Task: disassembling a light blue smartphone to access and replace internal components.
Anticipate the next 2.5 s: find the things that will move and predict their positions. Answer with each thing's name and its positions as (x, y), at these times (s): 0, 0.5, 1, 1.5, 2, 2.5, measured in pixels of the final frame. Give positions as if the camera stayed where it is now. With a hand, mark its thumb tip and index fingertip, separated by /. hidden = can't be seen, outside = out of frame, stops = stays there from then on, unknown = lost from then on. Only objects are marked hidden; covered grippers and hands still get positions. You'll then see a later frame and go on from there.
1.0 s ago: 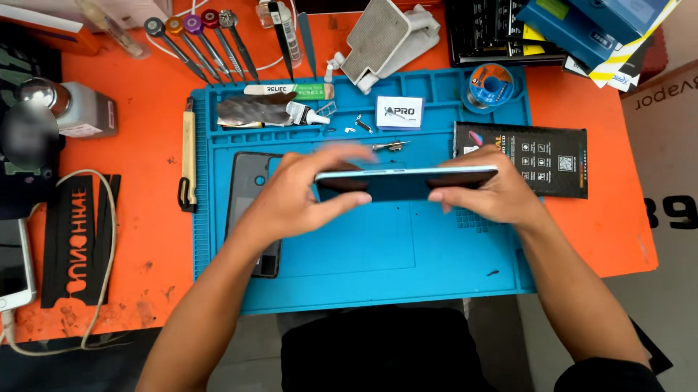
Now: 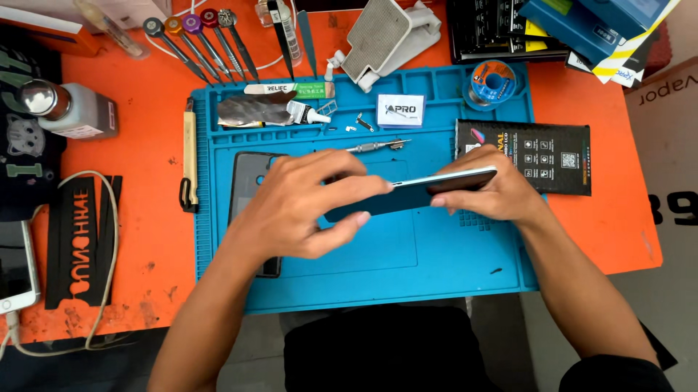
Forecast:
left hand: (367, 207)/(390, 188) (368, 212)/(393, 188) (351, 209)/(369, 185) (366, 211)/(395, 189) (358, 202)/(362, 161) (359, 204)/(381, 139)
right hand: (431, 204)/(426, 193) (431, 204)/(428, 191) (435, 200)/(446, 206) (429, 205)/(432, 198) (435, 195)/(450, 204) (441, 179)/(436, 197)

